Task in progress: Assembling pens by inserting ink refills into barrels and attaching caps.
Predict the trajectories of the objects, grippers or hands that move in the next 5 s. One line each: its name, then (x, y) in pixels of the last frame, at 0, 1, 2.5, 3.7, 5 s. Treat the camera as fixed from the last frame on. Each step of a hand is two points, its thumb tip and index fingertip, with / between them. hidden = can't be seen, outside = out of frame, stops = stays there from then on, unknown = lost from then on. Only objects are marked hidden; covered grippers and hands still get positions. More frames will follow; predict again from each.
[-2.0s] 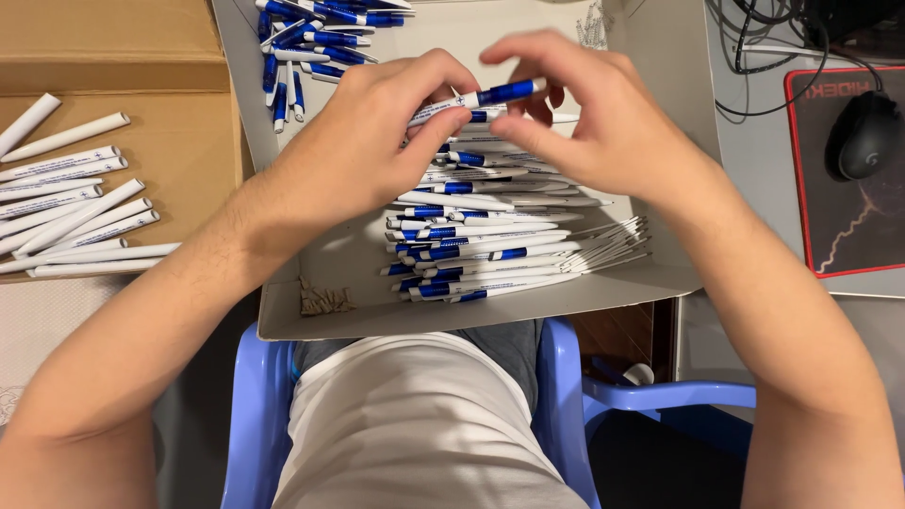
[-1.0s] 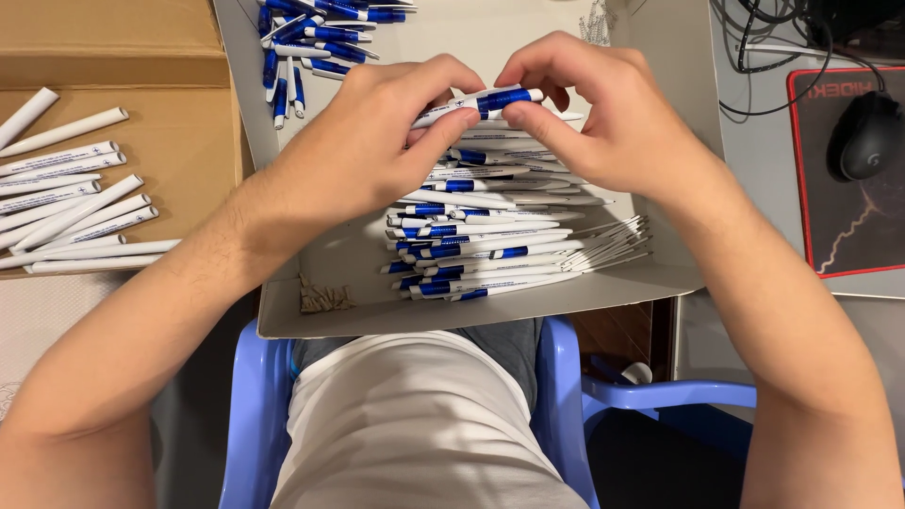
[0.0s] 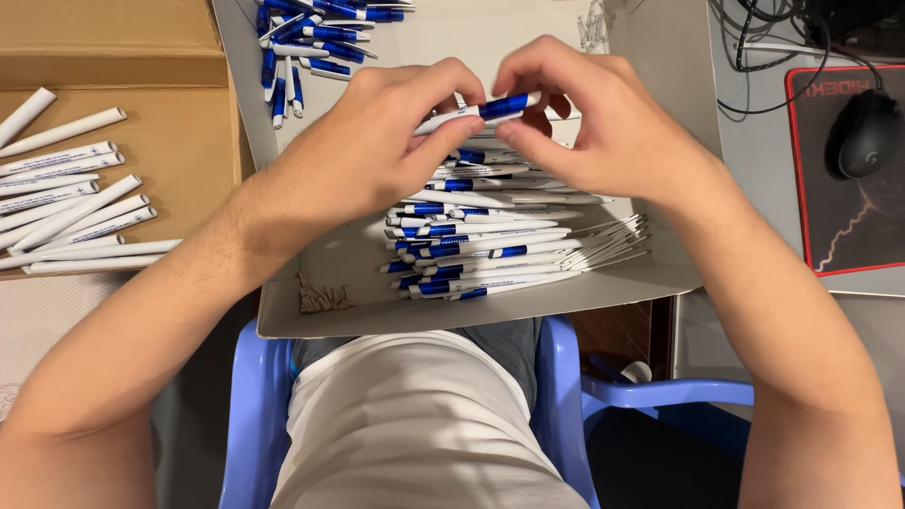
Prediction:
white pen with blue cap: (470, 113) (467, 119) (474, 115) (466, 85) (543, 113)
left hand: (480, 124)/(478, 109) (481, 131)/(478, 126) (485, 134)/(490, 95) (425, 113)/(446, 104) (300, 170)/(293, 198)
right hand: (504, 125)/(504, 97) (503, 128)/(506, 104) (507, 118)/(510, 101) (536, 60)/(560, 142) (535, 71)/(538, 61)

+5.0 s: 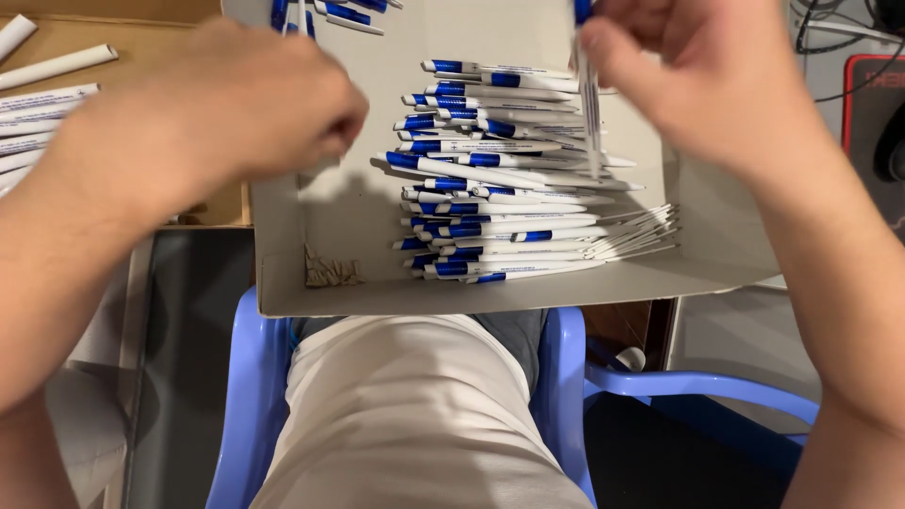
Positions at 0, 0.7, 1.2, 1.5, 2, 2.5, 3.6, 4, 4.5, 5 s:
white pen with blue cap: (588, 85) (489, 175) (552, 168) (552, 168) (552, 168) (552, 168) hidden hidden hidden hidden
white pen with blue cap: (464, 171) (464, 171) (421, 162) (401, 167) (401, 165) (408, 156) (503, 133) stops
small metal spring: hidden hidden hidden hidden hidden hidden hidden (556, 50) (459, 83) (459, 100)
left hand: (310, 132)/(301, 163) (312, 225)/(339, 226) (286, 228)/(303, 252) (288, 231)/(306, 262) (348, 201)/(316, 187) (323, 158)/(324, 198) (409, 96)/(377, 104) (574, 84)/(547, 27) (444, 87)/(459, 82) (450, 104)/(443, 106)
right hand: (588, 33)/(593, 21) (493, 211)/(461, 166) (634, 1)/(646, 3) (648, 2)/(632, 8) (657, 18)/(643, 14) (682, 30)/(659, 19) outside (562, 59)/(572, 51) (637, 196)/(646, 209) (662, 215)/(658, 208)

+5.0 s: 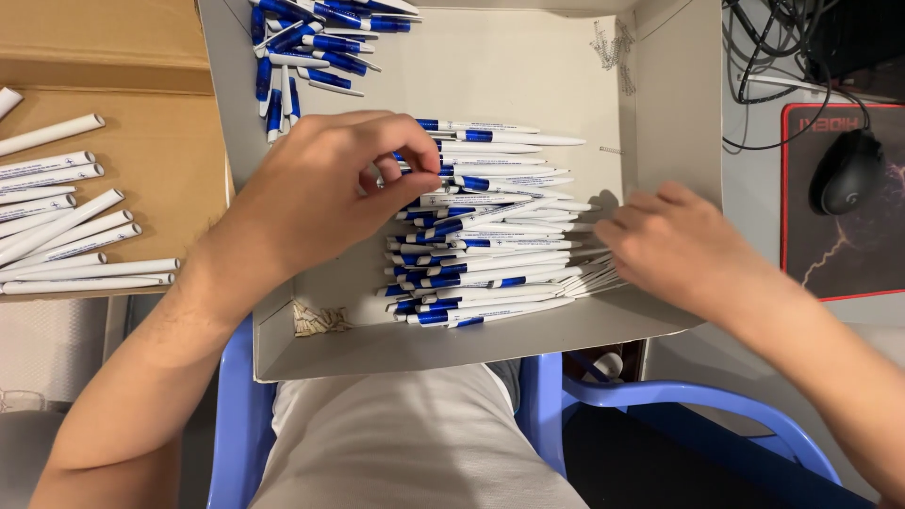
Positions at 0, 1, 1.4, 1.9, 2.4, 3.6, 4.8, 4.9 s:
white pen barrel: (42, 136) (42, 136) (42, 136) (42, 136) (42, 136) (407, 188) (344, 91) (317, 110)
thin white ink refill: hidden (552, 155) (523, 178) (494, 203) (493, 183) (535, 170) (362, 61) (342, 40)
small metal spring: (440, 175) (458, 162) (470, 180) (460, 193) (467, 173) (479, 173) hidden hidden
left hand: (432, 179)/(426, 180) (442, 167)/(443, 165) (452, 184)/(460, 186) (453, 193)/(461, 189) (56, 60)/(59, 62) (429, 186)/(434, 172) (362, 108)/(373, 40) (343, 93)/(346, 32)
right hand: (628, 251)/(624, 244) (528, 167)/(541, 161) (500, 189)/(504, 182) (487, 201)/(481, 215) (497, 189)/(493, 196) (552, 170)/(546, 176) (592, 64)/(583, 66) (593, 65)/(589, 70)

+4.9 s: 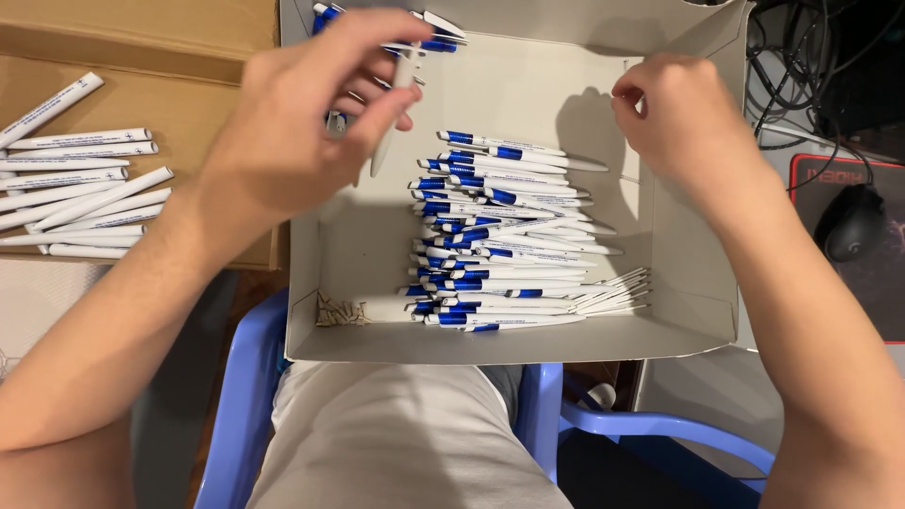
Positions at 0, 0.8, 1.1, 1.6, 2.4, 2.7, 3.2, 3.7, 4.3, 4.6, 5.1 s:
white pen barrel: (394, 106) (352, 82) (340, 57) (330, 65) (303, 81) (316, 89) (386, 90) (443, 110) (447, 118) (462, 126) (454, 141)
thin white ink refill: (416, 49) (358, 24) (345, 16) (339, 26) (312, 39) (324, 43) (400, 64) (457, 96) (458, 103) (489, 110) hidden
blue pen cap with white clip: hidden hidden hidden (406, 66) (402, 64) (413, 67) (464, 107) (504, 134) (520, 124) (554, 106) (535, 128)
left hand: (408, 96)/(421, 43) (357, 70)/outside (344, 61)/(371, 38) (387, 89)/(358, 71) (384, 88)/(326, 88) (400, 101)/(333, 88) (453, 120)/(399, 100) (493, 151)/(447, 130) (501, 158)/(449, 136) (466, 128)/(504, 91) (485, 141)/(489, 128)
right hand: (623, 98)/(618, 102) (409, 51)/(419, 51) (420, 71)/(424, 54) (437, 75)/(439, 65) (377, 307)/(391, 281) (366, 285)/(362, 293) (540, 128)/(553, 121) (529, 120)/(534, 120) (529, 130)/(533, 113) (561, 114)/(556, 100) (540, 133)/(529, 124)

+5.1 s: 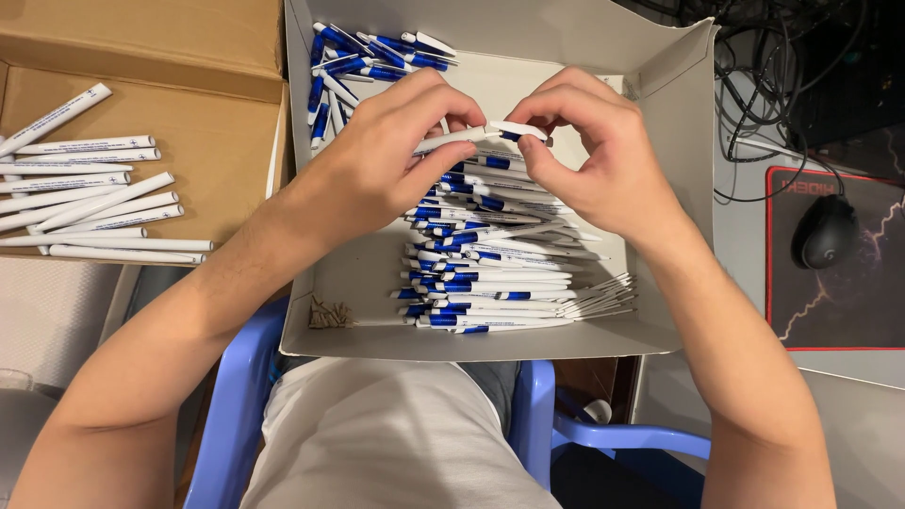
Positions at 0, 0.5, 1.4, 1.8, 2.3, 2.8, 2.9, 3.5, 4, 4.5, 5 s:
white pen barrel: (441, 141) (441, 142) (437, 155) (438, 154) (436, 155) (440, 160) (441, 159) (439, 170) (447, 163) (449, 154) (452, 162)
blue pen cap with white clip: (518, 133) (522, 133) (501, 146) (501, 149) (496, 150) (491, 159) (495, 158) (498, 166) (498, 162) (515, 149) (509, 160)
left hand: (471, 143)/(474, 132) (469, 147)/(473, 136) (469, 161)/(469, 145) (467, 160)/(467, 145) (467, 159)/(465, 145) (465, 168)/(468, 151) (464, 168)/(471, 151) (468, 174)/(466, 162) (476, 167)/(475, 161) (480, 162)/(470, 153) (490, 165)/(468, 166)
right hand: (523, 138)/(512, 129) (527, 137)/(513, 126) (507, 147)/(492, 138) (510, 150)/(494, 142) (504, 153)/(491, 142) (495, 164)/(480, 145) (496, 163)/(486, 143) (491, 172)/(490, 161) (495, 156)/(493, 166) (511, 154)/(505, 143) (509, 145)/(505, 166)

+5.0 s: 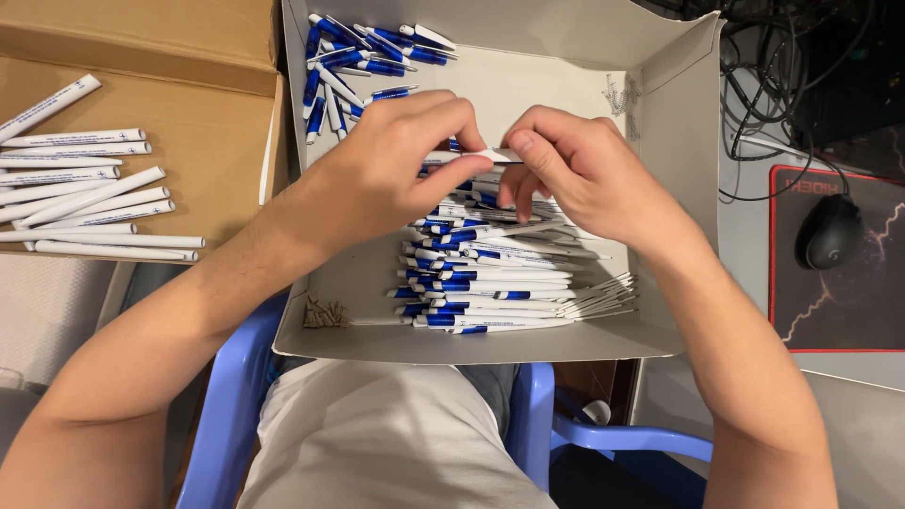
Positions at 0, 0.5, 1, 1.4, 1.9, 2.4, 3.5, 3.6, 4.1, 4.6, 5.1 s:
white pen barrel: (450, 157) (444, 159) (450, 154) (455, 147) (460, 144) (459, 150) (463, 159) (466, 160) (466, 172) (494, 178) (496, 192)
blue pen cap with white clip: (509, 156) (512, 152) (506, 150) (531, 143) (537, 131) (538, 139) (550, 154) (554, 156) (557, 163) (562, 157) (561, 178)
left hand: (489, 160)/(466, 161) (481, 166)/(487, 142) (485, 167)/(489, 144) (494, 162)/(488, 136) (478, 150)/(471, 144) (485, 158)/(474, 152) (494, 164)/(496, 151) (497, 171)/(496, 152) (482, 185)/(485, 200) (486, 201)/(483, 227) (484, 212)/(478, 240)
right hand: (509, 140)/(505, 162) (513, 152)/(510, 146) (506, 148)/(510, 149) (513, 160)/(517, 136) (519, 139)/(518, 136) (519, 143)/(519, 153) (544, 171)/(544, 128) (552, 163)/(545, 153) (547, 177)/(541, 161) (550, 176)/(544, 146) (552, 182)/(554, 178)

